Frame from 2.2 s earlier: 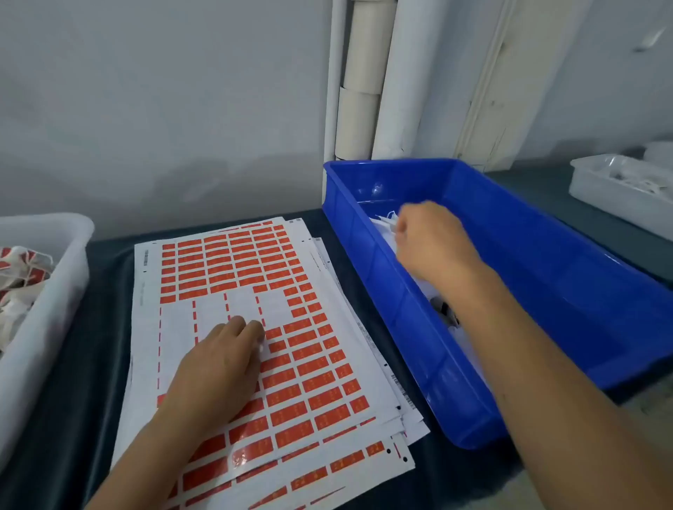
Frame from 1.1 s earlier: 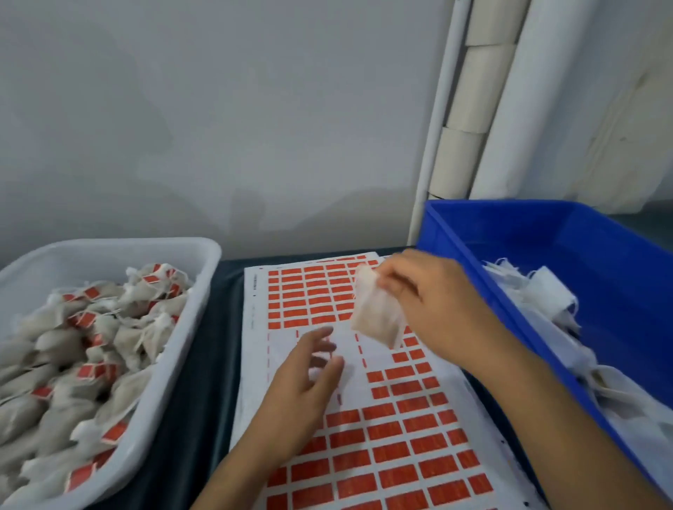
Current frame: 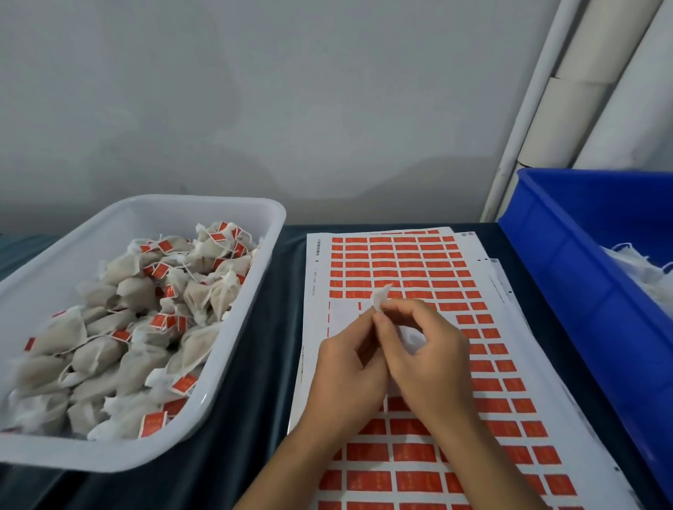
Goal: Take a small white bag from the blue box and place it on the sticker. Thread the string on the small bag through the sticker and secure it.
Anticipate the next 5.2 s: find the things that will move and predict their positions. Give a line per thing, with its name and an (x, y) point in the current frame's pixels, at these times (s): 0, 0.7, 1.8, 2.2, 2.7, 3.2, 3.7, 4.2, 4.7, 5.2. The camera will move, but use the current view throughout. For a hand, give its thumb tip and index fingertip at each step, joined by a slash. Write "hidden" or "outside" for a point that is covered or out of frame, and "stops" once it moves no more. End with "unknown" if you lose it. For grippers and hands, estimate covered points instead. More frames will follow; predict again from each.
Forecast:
small white drawstring bag: (397, 324) (373, 320) (379, 334) (402, 349) (378, 338) (382, 344) (381, 348) (385, 350) (372, 344) (367, 342)
left hand: (391, 335)/(403, 312) (364, 310)/(366, 297) (403, 331)/(390, 318) (416, 348)/(413, 368) (377, 310)/(396, 324) (393, 320)/(400, 354) (393, 347)/(396, 354) (400, 344)/(397, 352) (379, 331)/(383, 340) (371, 323)/(382, 341)
right hand: (377, 318)/(379, 302) (407, 315)/(397, 316) (416, 305)/(416, 309) (466, 293)/(466, 299) (431, 297)/(429, 300) (392, 324)/(392, 325) (392, 326)/(391, 329) (399, 324)/(389, 323) (386, 333)/(377, 333) (377, 336)/(379, 341)

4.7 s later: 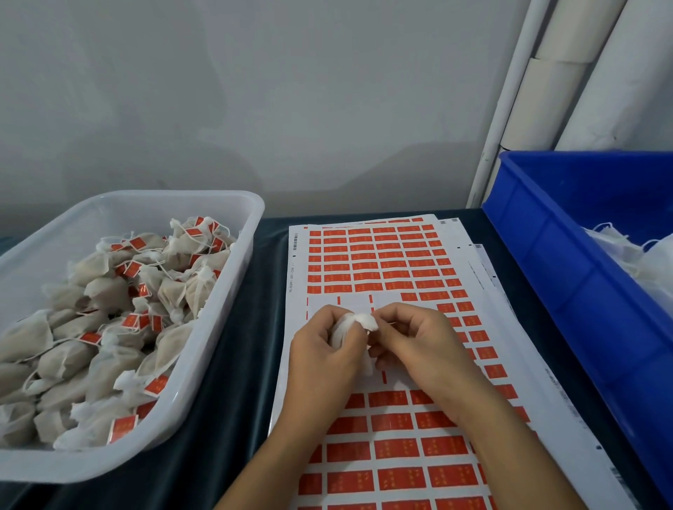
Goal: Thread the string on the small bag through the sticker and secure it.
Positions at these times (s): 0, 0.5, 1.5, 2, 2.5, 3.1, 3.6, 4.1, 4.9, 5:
small white drawstring bag: (354, 334) (348, 333) (356, 337) (354, 338) (362, 339) (365, 347) (362, 347) (358, 349) (368, 352) (368, 352)
left hand: (360, 321)/(365, 330) (352, 313)/(364, 331) (365, 307)/(378, 332) (358, 309)/(375, 328) (363, 316)/(380, 328) (362, 313)/(374, 330) (361, 309)/(381, 322) (356, 313)/(374, 321) (367, 319)/(390, 324) (369, 319)/(393, 323)
right hand: (368, 322)/(359, 323) (359, 327)/(360, 332) (369, 319)/(368, 312) (364, 328)/(361, 309) (370, 331)/(374, 315) (367, 329)/(371, 320) (384, 316)/(392, 314) (386, 302)/(374, 304) (399, 301)/(388, 305) (403, 300)/(393, 303)

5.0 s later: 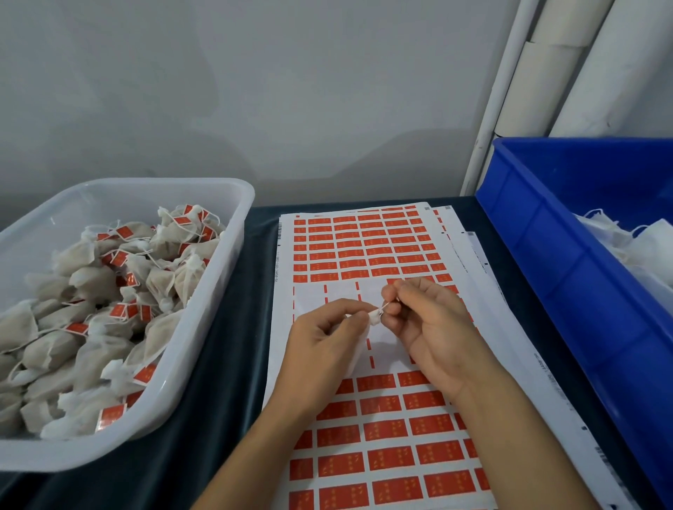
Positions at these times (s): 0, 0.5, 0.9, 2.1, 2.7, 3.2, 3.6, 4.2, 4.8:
small white drawstring bag: (360, 339) (362, 344) (367, 353) (373, 348) stops
left hand: (361, 305)/(385, 309) (365, 305)/(384, 312) (374, 307)/(387, 304) (367, 305)/(380, 318) stops
right hand: (394, 287)/(384, 290) (399, 285)/(388, 288) (398, 279)/(387, 288) (381, 274)/(410, 270) (385, 273)/(403, 276) (395, 270)/(411, 273) (384, 274)/(406, 274) (386, 270)/(402, 271) (392, 270)/(404, 279)

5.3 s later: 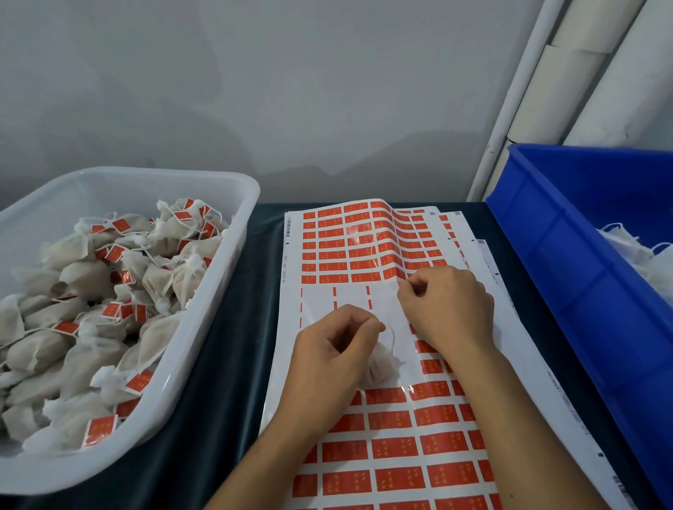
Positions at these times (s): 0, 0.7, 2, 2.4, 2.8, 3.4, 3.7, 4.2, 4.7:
small white drawstring bag: (381, 364) (380, 363) (371, 361) (361, 361) (361, 368) stops
red sticker: (414, 286) (409, 292) (457, 265) (417, 269) (403, 284) (379, 308) (376, 309) (370, 308) (369, 314)
left hand: (373, 317)/(386, 329) (373, 317)/(387, 330) (362, 316)/(370, 322) (355, 303)/(362, 315) (357, 304)/(373, 316) (362, 310)/(381, 324) (363, 311)/(379, 326) (367, 309)/(382, 326) (362, 309)/(372, 328)
right hand: (401, 278)/(411, 287) (393, 285)/(408, 282) (471, 258)/(463, 266) (429, 286)/(420, 278) (413, 298)/(406, 278) (388, 307)/(381, 300) (384, 307)/(378, 306) (380, 311)/(378, 306) (384, 306)/(365, 305)

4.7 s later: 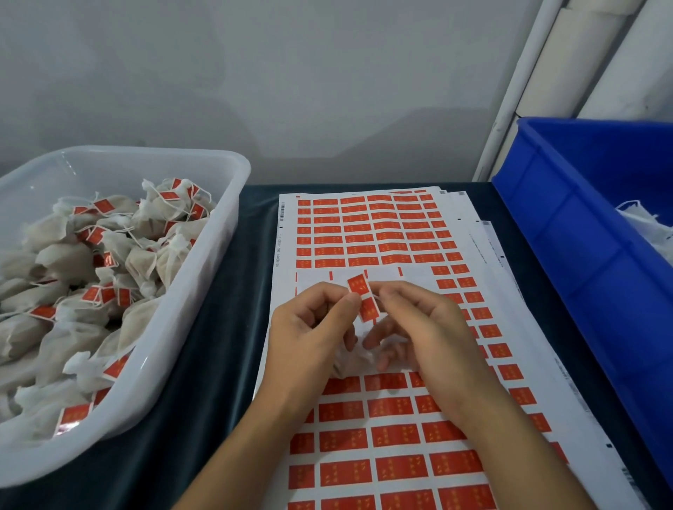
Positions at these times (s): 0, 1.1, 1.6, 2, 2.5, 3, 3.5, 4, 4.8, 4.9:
small white drawstring bag: (353, 358) (362, 354) (349, 338) (351, 341) (356, 353) (356, 354) (355, 355) (350, 356) (360, 355) (361, 356)
red sticker: (364, 297) (375, 299) (373, 301) (375, 308) (381, 315) (381, 315) (379, 316) (374, 313) (376, 317) (377, 319)
left hand: (356, 291)/(367, 311) (372, 299)/(377, 309) (370, 307)/(371, 295) (375, 306)/(375, 294) (367, 304)/(379, 305) (367, 305)/(381, 312) (367, 305)/(380, 317) (361, 298)/(375, 317) (369, 305)/(374, 313) (372, 306)/(377, 313)
right hand: (381, 288)/(360, 287) (383, 295)/(377, 303) (386, 300)/(378, 302) (398, 300)/(390, 304) (396, 296)/(388, 300) (398, 297)/(388, 300) (397, 296)/(389, 299) (376, 320)/(373, 290) (380, 312)/(379, 316) (379, 312)/(379, 315)

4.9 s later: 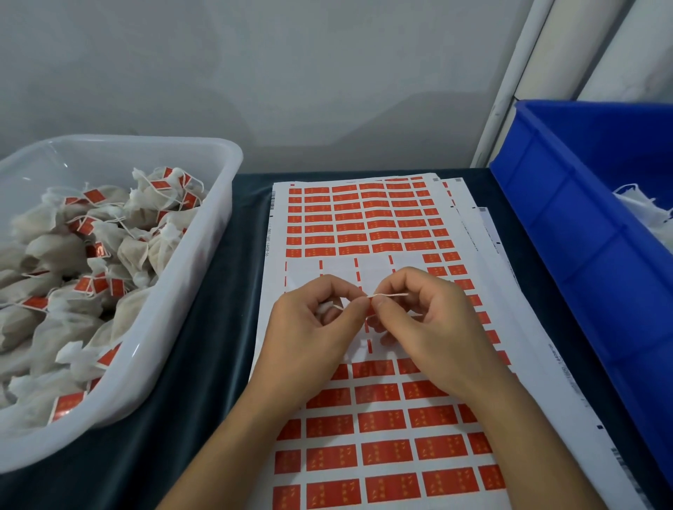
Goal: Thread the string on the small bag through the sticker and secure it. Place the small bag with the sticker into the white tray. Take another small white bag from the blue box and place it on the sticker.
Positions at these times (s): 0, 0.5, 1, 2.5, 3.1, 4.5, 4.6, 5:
small white drawstring bag: (354, 342) (354, 337) (336, 325) hidden hidden hidden hidden hidden
red sticker: (370, 305) (374, 307) (386, 297) hidden hidden hidden hidden hidden
small white drawstring bag: hidden hidden hidden hidden hidden (423, 219) (385, 266) (378, 288)
left hand: (365, 293)/(370, 299) (364, 290)/(373, 299) (353, 297)/(353, 285) (424, 311)/(424, 289) (458, 331)/(445, 302) (416, 252)/(381, 208) (391, 255)/(381, 237) (367, 270)/(373, 278)
right hand: (373, 298)/(372, 301) (376, 296)/(377, 304) (389, 289)/(386, 292) (405, 283)/(401, 270) (646, 194)/(651, 189) (441, 185)/(440, 187) (404, 231)/(398, 231) (399, 262)/(412, 250)

